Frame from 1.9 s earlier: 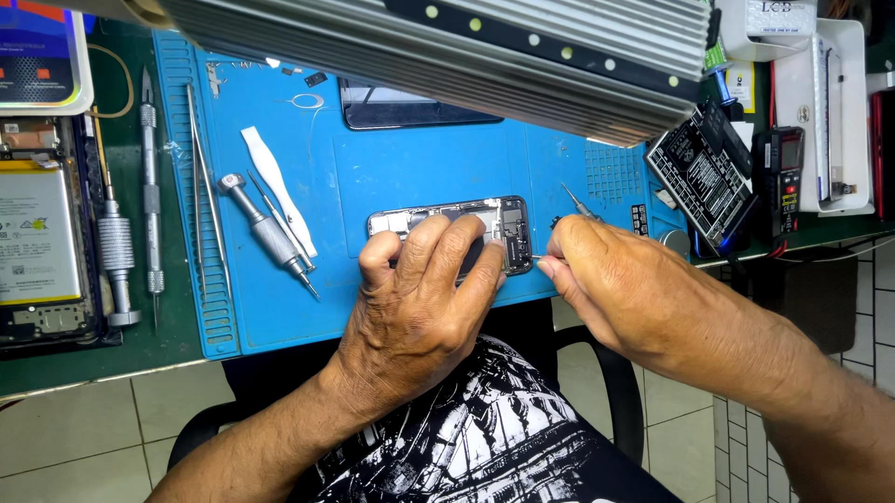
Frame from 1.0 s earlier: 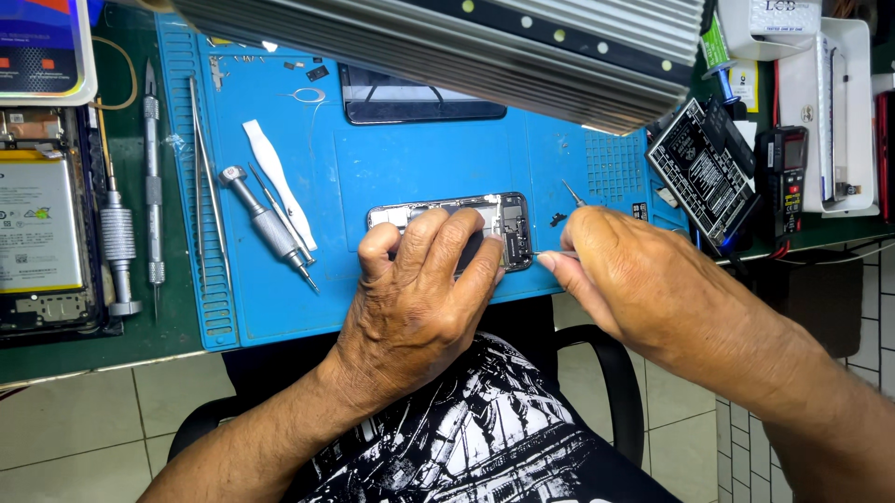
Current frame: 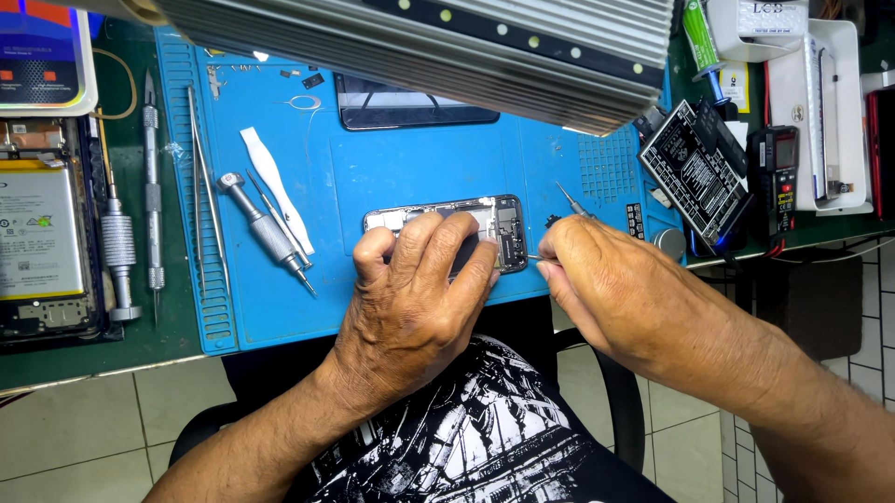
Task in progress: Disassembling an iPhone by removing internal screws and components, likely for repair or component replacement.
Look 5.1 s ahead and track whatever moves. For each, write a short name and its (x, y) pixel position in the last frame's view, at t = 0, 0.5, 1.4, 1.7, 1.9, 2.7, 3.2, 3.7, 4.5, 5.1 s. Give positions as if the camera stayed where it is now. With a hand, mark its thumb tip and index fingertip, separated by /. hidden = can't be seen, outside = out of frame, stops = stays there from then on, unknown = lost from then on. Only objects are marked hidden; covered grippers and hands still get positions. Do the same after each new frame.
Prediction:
thin silver precision screwdriver: (545, 260) (542, 258) (543, 256) (562, 256) (590, 246) (663, 282) (738, 283) (642, 283) (610, 278) (609, 278)
long metal tweezers: (206, 189) (206, 189) (206, 189) (206, 189) (206, 189) (206, 189) (206, 189) (208, 163) (522, 296) (525, 268)
left hand: (493, 261)/(487, 244) (491, 261)/(486, 244) (493, 261)/(488, 241) (491, 261)/(486, 244) (493, 261)/(486, 244) (227, 219)/(208, 185) (230, 216)/(199, 200) (185, 223)/(178, 218) (525, 291)/(531, 263) (520, 268)/(532, 247)
right hand: (546, 276)/(553, 273) (543, 274)/(555, 274) (543, 269)/(552, 271) (554, 268)/(555, 265) (572, 254)/(572, 243) (664, 266)/(640, 275) (737, 272)/(740, 280) (641, 284)/(654, 284) (606, 281)/(611, 273) (606, 281)/(608, 270)

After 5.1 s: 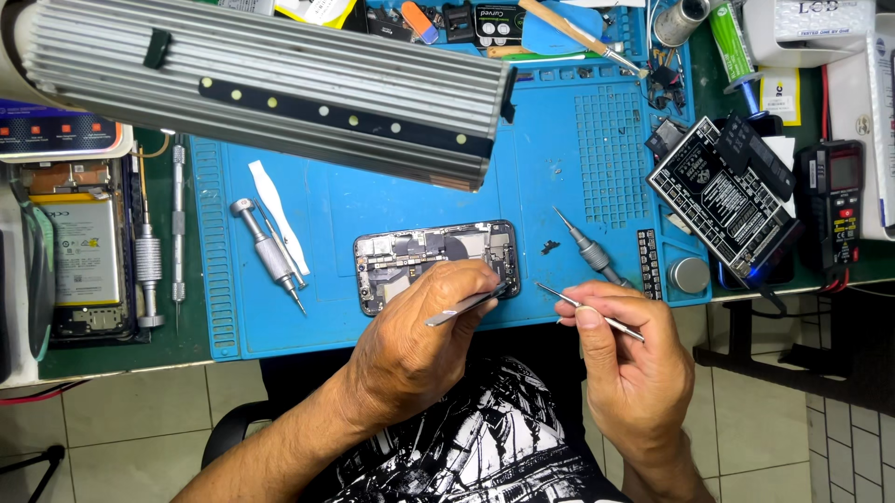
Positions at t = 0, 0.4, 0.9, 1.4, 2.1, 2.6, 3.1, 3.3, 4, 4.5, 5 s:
thin silver precision screwdriver: (592, 312) (591, 313) (633, 326) (686, 284) (556, 257) (581, 283) (548, 295) (555, 295) (514, 317) (524, 339) (519, 340)
long metal tweezers: (466, 305) (464, 306) (396, 276) (345, 201) (270, 239) (219, 263) (252, 278) (258, 282) (261, 280) (268, 275) (283, 274)
left hand: (482, 300)/(490, 281) (483, 299)/(491, 280) (434, 279)/(431, 254) (382, 216)/(375, 192) (337, 243)/(332, 226) (304, 265)/(303, 247) (317, 281)/(311, 257) (322, 288)/(320, 264) (325, 288)/(319, 265) (328, 285)/(322, 265) (338, 284)/(329, 265)
right hand: (587, 315)/(592, 303) (587, 313)/(592, 305) (632, 331)/(647, 327) (665, 278)/(687, 222) (559, 251)/(549, 249) (565, 274)/(572, 270) (546, 266)/(553, 268) (551, 270)/(555, 272) (514, 283)/(523, 283) (518, 296)/(516, 286) (527, 299)/(510, 279)

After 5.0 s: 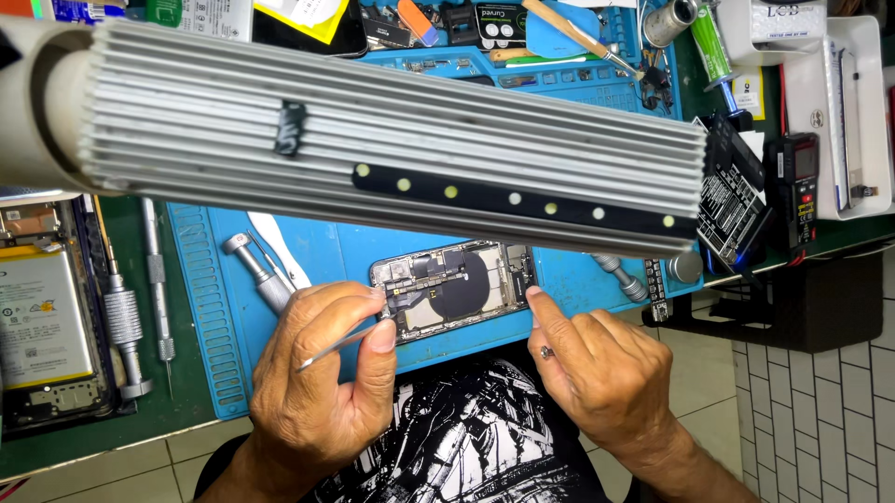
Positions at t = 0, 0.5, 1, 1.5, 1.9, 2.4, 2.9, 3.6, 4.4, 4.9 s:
thin silver precision screwdriver: (548, 352) (554, 355) (550, 350) (580, 329) (578, 299) (575, 301) (568, 306) (568, 315) (579, 382) (593, 389)
long metal tweezers: (347, 340) (347, 339) (341, 341) (340, 344) (332, 342) (328, 348) (308, 369) (284, 369) (306, 352) (309, 332)
left hand: (382, 329)/(369, 309) (387, 326)/(373, 301) (382, 328)/(368, 307) (382, 331)/(365, 306) (374, 329)/(361, 307) (374, 330)/(361, 309) (367, 345)/(342, 321) (349, 341)/(321, 320) (364, 323)/(332, 305) (362, 303)/(314, 291)
right hand: (549, 310)/(534, 292) (556, 302)/(542, 289) (557, 310)/(538, 288) (551, 303)/(552, 296) (542, 288)/(549, 296) (541, 284)/(544, 299) (544, 286)/(554, 306) (548, 289)/(555, 304) (561, 336)/(566, 331) (557, 354)/(569, 329)

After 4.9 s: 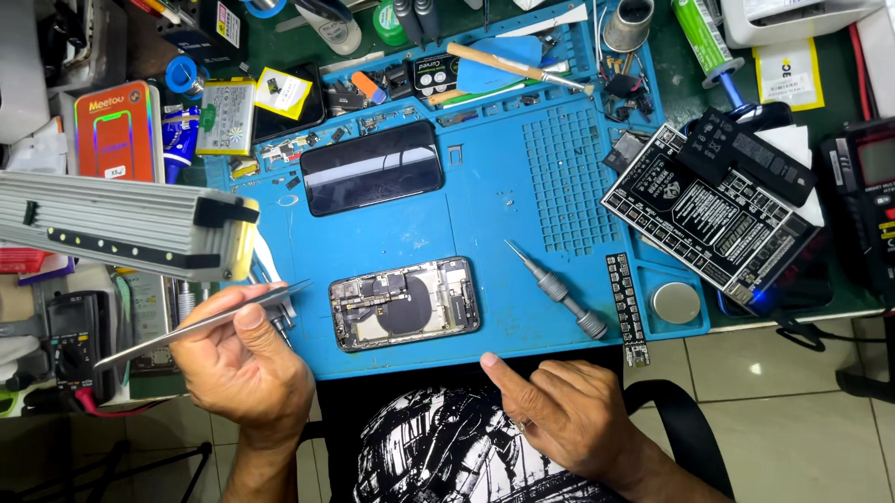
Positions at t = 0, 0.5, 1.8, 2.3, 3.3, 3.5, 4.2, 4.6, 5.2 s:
thin silver precision screwdriver: (526, 423) (539, 420) (525, 410) (522, 409) (455, 355) (452, 350) (446, 367) (442, 379) (534, 354)
long metal tweezers: (204, 324) (210, 327) (211, 353) (215, 356) (239, 352) (233, 356) (237, 363) (246, 343) (319, 256)
small thin phone bracket strip: hidden hidden hidden hidden (431, 304) (430, 301) (421, 300) (419, 313) (480, 312)
left hand: (246, 308)/(227, 297) (248, 307)/(229, 300) (228, 331)/(217, 317) (224, 339)/(209, 325) (223, 357)/(230, 338) (217, 360)/(224, 341) (225, 360)/(228, 342) (234, 350)/(244, 330) (305, 289)/(287, 302)
right hand: (505, 382)/(494, 355) (519, 379)/(497, 354) (509, 362)/(490, 349) (509, 358)/(490, 353) (432, 319)/(447, 323) (432, 315)/(446, 320) (426, 325)/(435, 326) (422, 331)/(429, 333) (486, 340)/(485, 343)

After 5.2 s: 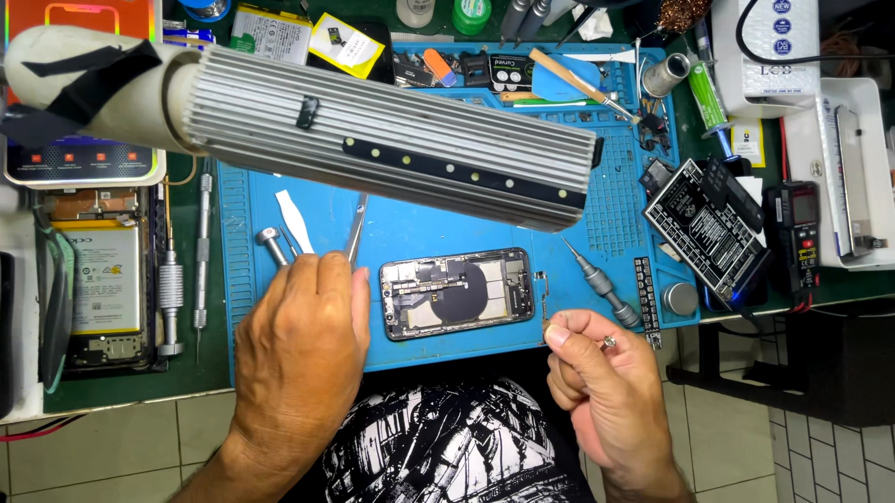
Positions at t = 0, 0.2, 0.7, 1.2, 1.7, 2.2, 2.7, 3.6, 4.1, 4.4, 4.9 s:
thin silver precision screwdriver: (606, 344) (612, 344) (607, 336) (605, 331) (625, 324) (621, 310) (600, 305) (552, 344) (546, 346) (545, 345) (538, 346)
long metal tweezers: (354, 240) (346, 229) (336, 250) stops
left hand: (364, 274)/(345, 286) (373, 264)/(343, 272) (534, 286)/(527, 273) (538, 277)/(508, 279) (533, 262)/(500, 274) (528, 254)/(494, 276) (521, 253)/(505, 273) (516, 258)/(499, 276) (512, 262)/(504, 272) stops
right hand: (554, 332)/(549, 335) (563, 336)/(565, 354) (559, 332)/(555, 345) (557, 323)/(558, 339) (589, 327)/(575, 330) (661, 309)/(608, 294) (586, 303)/(597, 295) (535, 330)/(543, 326) (531, 331)/(539, 324) (531, 328)/(537, 324) (523, 331)/(531, 324)

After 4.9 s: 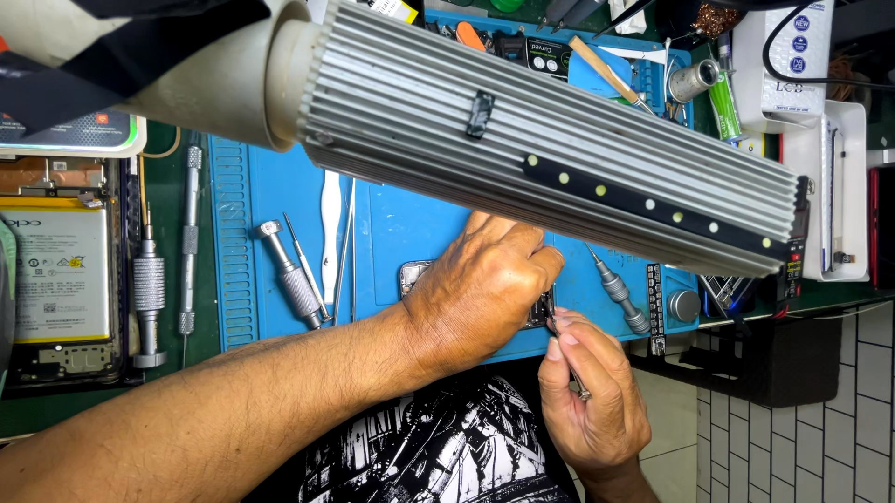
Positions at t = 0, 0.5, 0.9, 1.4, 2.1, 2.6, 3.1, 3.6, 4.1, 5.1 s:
thin silver precision screwdriver: (569, 363) (571, 362) (574, 361) (603, 359) (630, 334) (637, 318) (636, 313) (601, 365) (602, 375) (654, 354)
small thin phone bracket strip: hidden hidden hidden hidden (575, 289) (582, 295) (582, 304) (573, 308) (583, 307) (602, 300)
left hand: (542, 273)/(533, 282) (536, 272)/(532, 282) (541, 274)/(534, 281) (536, 271)/(529, 281) (528, 274)/(528, 282) (560, 279)/(564, 273) (579, 301)/(563, 302) (564, 268)/(545, 261) (571, 288)/(541, 263) (603, 300)/(597, 309)
right hand: (551, 346)/(564, 341) (552, 345)/(565, 340) (556, 343)/(568, 337) (589, 352)/(606, 351) (589, 317)/(596, 307) (601, 301)/(595, 304) (595, 304)/(590, 307) (581, 327)/(589, 320) (590, 327)/(596, 322) (611, 321)/(593, 330)

